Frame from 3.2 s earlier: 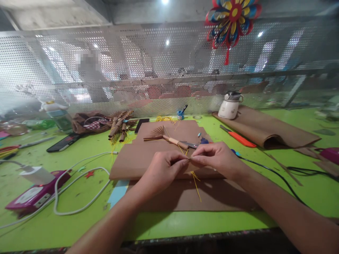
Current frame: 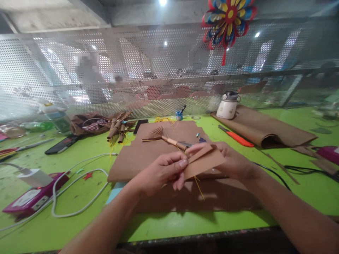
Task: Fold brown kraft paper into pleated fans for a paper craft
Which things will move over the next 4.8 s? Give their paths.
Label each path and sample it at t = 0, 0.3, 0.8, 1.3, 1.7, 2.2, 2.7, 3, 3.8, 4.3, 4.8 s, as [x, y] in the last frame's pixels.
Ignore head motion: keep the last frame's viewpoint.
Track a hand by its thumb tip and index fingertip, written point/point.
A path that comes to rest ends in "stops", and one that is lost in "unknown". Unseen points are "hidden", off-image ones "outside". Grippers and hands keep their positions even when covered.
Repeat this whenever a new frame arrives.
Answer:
small pleated brown kraft paper strip: [203, 162] [193, 156] [187, 167] [185, 161] [185, 163] [187, 164] stops
left hand: [188, 162]/[185, 172] [193, 166]/[195, 177] [185, 162]/[185, 165] [185, 160]/[183, 159] [185, 156]/[183, 161] [189, 162]/[189, 169] [189, 162]/[188, 168] [187, 162]/[189, 169] [185, 161]/[187, 164] [184, 162]/[187, 165] [183, 162]/[184, 163]
right hand: [201, 161]/[189, 152] [197, 160]/[191, 163] [189, 163]/[191, 167] [191, 160]/[188, 157] [191, 162]/[185, 160] [191, 161]/[186, 161] [193, 163]/[185, 156] [189, 160]/[189, 162] [192, 159]/[190, 160] [191, 159]/[190, 161] [193, 158]/[193, 160]

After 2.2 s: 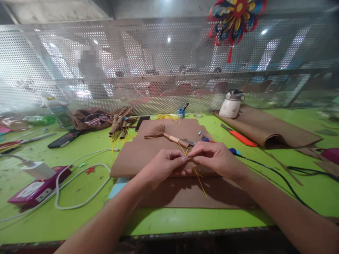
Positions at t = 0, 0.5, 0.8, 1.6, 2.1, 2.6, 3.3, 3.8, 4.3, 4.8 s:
left hand: [192, 159]/[191, 166] [192, 159]/[191, 165] [190, 159]/[191, 166] [188, 159]/[189, 162] [186, 159]/[189, 162] [185, 159]/[186, 161] [187, 160]/[183, 164] [184, 158]/[181, 165] [181, 146]/[187, 160] [186, 161]/[183, 172]
right hand: [193, 158]/[188, 158] [196, 160]/[188, 153] [192, 157]/[191, 160] [195, 157]/[193, 158] [194, 157]/[193, 158] [196, 156]/[196, 158] [196, 157]/[197, 160] [197, 155]/[194, 156] [195, 159]/[191, 157] [193, 157]/[190, 156]

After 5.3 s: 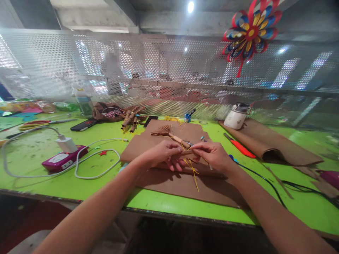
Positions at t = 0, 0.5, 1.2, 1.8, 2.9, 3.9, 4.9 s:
left hand: [186, 151]/[185, 157] [188, 153]/[185, 162] [187, 154]/[182, 160] [191, 162]/[193, 165] [189, 154]/[186, 150] [187, 150]/[182, 151] [187, 152]/[185, 152]
right hand: [193, 151]/[189, 150] [191, 156]/[189, 155] [192, 155]/[190, 158] [196, 159]/[191, 160] [190, 153]/[186, 151] [191, 153]/[185, 151] [190, 149]/[191, 153]

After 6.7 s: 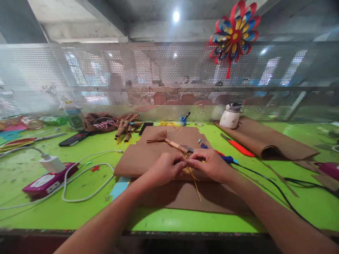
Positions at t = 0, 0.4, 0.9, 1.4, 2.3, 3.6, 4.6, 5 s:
left hand: [188, 164]/[186, 172] [187, 168]/[180, 177] [184, 164]/[177, 172] [183, 164]/[175, 172] [186, 165]/[187, 169] [187, 165]/[184, 173] [187, 162]/[189, 161] [185, 160]/[182, 171]
right hand: [188, 162]/[188, 166] [188, 165]/[191, 169] [198, 161]/[200, 164] [195, 159]/[190, 156] [192, 155]/[191, 162] [192, 159]/[189, 162] [193, 154]/[190, 155] [194, 154]/[190, 154]

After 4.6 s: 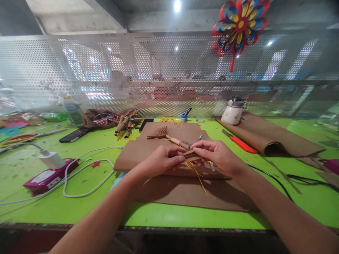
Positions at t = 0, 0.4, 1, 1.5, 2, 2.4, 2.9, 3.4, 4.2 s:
small pleated brown kraft paper strip: [189, 155] [189, 155] [189, 151] [190, 155] [185, 159] [188, 159] [184, 160] [186, 166] [187, 165]
left hand: [187, 159]/[189, 158] [186, 157]/[182, 168] [184, 153]/[177, 167] [190, 158]/[193, 160] [193, 158]/[193, 161] [191, 159]/[188, 165] [185, 156]/[182, 157] [188, 166]/[186, 173] [188, 164]/[187, 173]
right hand: [193, 151]/[190, 151] [194, 150]/[190, 150] [196, 154]/[189, 147] [193, 155]/[193, 155] [188, 155]/[191, 156] [189, 157]/[193, 157] [191, 163]/[189, 166] stops

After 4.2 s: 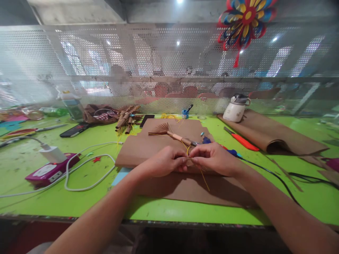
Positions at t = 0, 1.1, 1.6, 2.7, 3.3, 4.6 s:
small pleated brown kraft paper strip: [189, 162] [190, 183] [190, 184] [194, 185] [191, 151] [192, 151]
left hand: [190, 161]/[188, 170] [185, 187]/[185, 191] [183, 189]/[180, 193] [191, 183]/[185, 193] [194, 154]/[193, 162] [188, 160]/[186, 164]
right hand: [193, 162]/[190, 163] [194, 186]/[192, 190] [197, 188]/[198, 193] [205, 194]/[203, 192] [196, 151]/[192, 149] [198, 155]/[197, 154]

